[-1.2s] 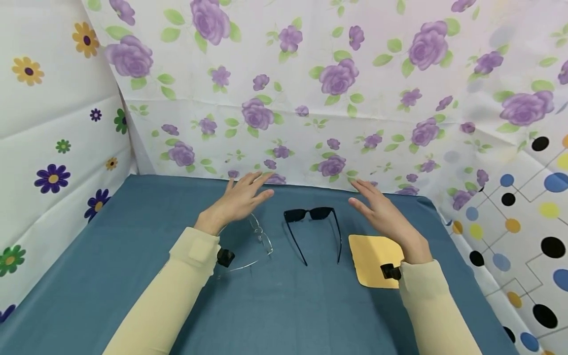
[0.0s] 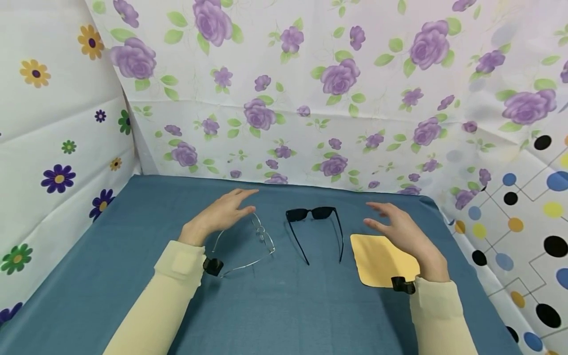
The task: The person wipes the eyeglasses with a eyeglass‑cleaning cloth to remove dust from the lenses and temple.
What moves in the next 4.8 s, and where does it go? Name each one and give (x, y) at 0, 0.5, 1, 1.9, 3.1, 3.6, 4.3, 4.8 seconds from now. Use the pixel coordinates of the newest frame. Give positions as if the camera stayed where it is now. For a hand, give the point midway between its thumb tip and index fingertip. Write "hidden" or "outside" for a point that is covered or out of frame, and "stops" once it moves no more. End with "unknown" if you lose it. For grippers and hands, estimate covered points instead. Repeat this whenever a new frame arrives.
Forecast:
left hand: (255, 198) (252, 203) (250, 207) (248, 209) (246, 213) (245, 212) (247, 210) (252, 208)
right hand: (360, 211) (362, 219) (363, 225) (365, 232) (357, 246) (360, 246) (363, 241) (366, 232)

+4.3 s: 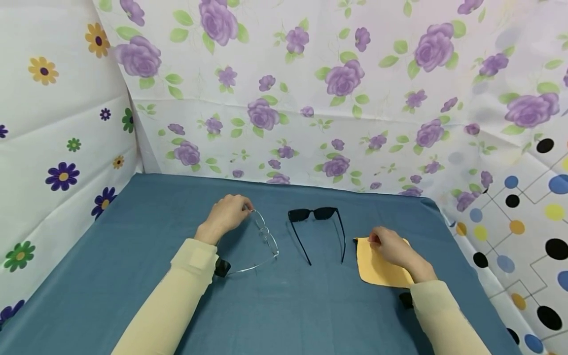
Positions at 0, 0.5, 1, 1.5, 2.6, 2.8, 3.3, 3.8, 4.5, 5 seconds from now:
thin wire-frame eyeglasses: (265, 231) (268, 231) (268, 230) (268, 229) (278, 225) (281, 225) (286, 227) (289, 225) (290, 225) (294, 225)
yellow cleaning cloth: (384, 264) (384, 258) (384, 261) (383, 256) (354, 234) (349, 233) (343, 228) (331, 221) (324, 218) (324, 218)
left hand: (250, 210) (254, 208) (258, 205) (260, 205) (270, 206) (272, 206) (274, 205) stops
right hand: (365, 242) (368, 233) (368, 244) (372, 241) (347, 220) (344, 218) (338, 214) (328, 207) (320, 203) (319, 203)

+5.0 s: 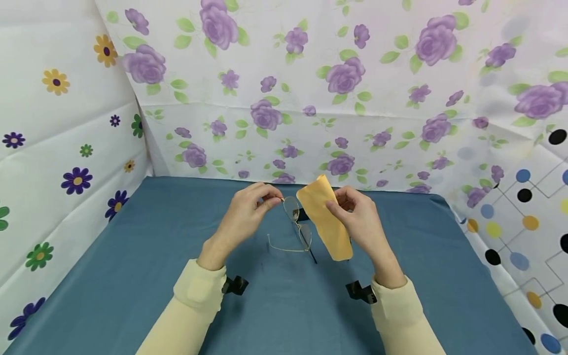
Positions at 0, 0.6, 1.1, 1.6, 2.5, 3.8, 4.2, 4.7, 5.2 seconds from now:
thin wire-frame eyeglasses: (297, 223) (300, 227) (303, 229) (302, 230) (305, 232) (304, 231) (301, 232) (301, 229) (298, 232)
yellow cleaning cloth: (326, 216) (326, 218) (320, 217) (313, 220) (305, 211) (300, 216) (302, 218) (300, 210) (305, 227)
left hand: (280, 201) (282, 204) (284, 206) (283, 209) (290, 214) (281, 203) (284, 208) (286, 207) (279, 201)
right hand: (322, 201) (323, 203) (318, 205) (307, 212) (299, 216) (295, 220) (295, 220) (298, 214) (299, 215)

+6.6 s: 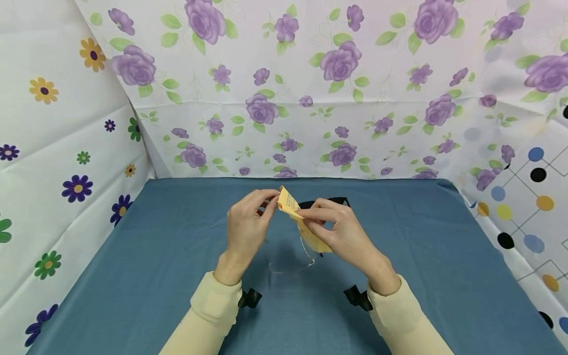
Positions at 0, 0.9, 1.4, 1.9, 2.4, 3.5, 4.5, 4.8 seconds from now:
yellow cleaning cloth: (304, 224) (301, 206) (313, 220) (312, 224) (309, 223) (310, 226) stops
left hand: (278, 196) (288, 204) (286, 203) (278, 197) (278, 197) (288, 205) (284, 202) (288, 206)
right hand: (296, 219) (300, 210) (306, 206) (306, 209) (304, 217) (300, 213) stops

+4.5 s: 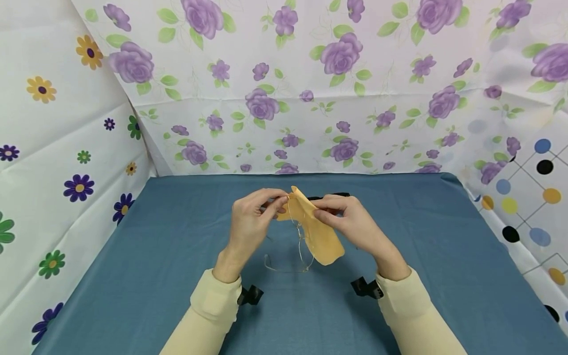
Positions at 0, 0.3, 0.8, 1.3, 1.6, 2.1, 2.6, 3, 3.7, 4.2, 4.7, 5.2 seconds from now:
thin wire-frame eyeglasses: (298, 230) (299, 236) (299, 234) (302, 231) (302, 231) (300, 233) (298, 237) (301, 241) (303, 245) (301, 247) (296, 246) (296, 252)
yellow cleaning cloth: (313, 226) (313, 225) (312, 225) (316, 222) (318, 213) (306, 219) (302, 225) (302, 236) (297, 238) (293, 241) (292, 238) (297, 241)
left hand: (286, 198) (289, 202) (287, 199) (283, 196) (286, 199) (286, 198) (286, 198) (290, 202) (295, 206) (295, 209) (290, 207) (295, 211)
right hand: (305, 208) (304, 207) (303, 207) (310, 204) (312, 199) (308, 203) (309, 203) (301, 207) (296, 217) (296, 218) (295, 224) (297, 223)

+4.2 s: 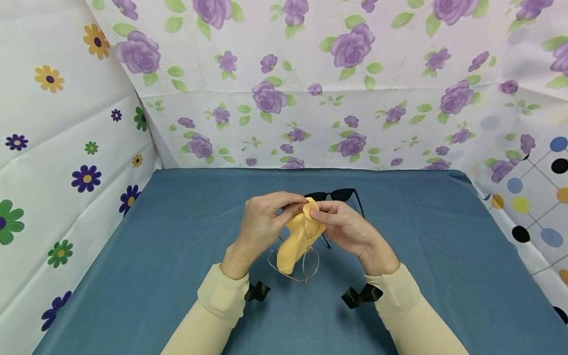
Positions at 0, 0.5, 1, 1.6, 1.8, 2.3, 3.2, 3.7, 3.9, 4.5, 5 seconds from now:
thin wire-frame eyeglasses: (307, 243) (302, 241) (302, 247) (303, 242) (309, 239) (320, 236) (319, 248) (313, 252) (311, 252) (307, 251) (312, 249)
yellow cleaning cloth: (299, 236) (299, 233) (303, 236) (304, 236) (305, 233) (314, 230) (314, 240) (308, 242) (308, 244) (307, 241) (309, 238)
left hand: (302, 204) (296, 201) (301, 206) (299, 204) (296, 205) (300, 220) (303, 225) (304, 223) (303, 223) (295, 216) (297, 213)
right hand: (302, 213) (302, 219) (304, 218) (305, 214) (306, 214) (311, 219) (309, 228) (304, 231) (305, 233) (307, 233) (308, 228)

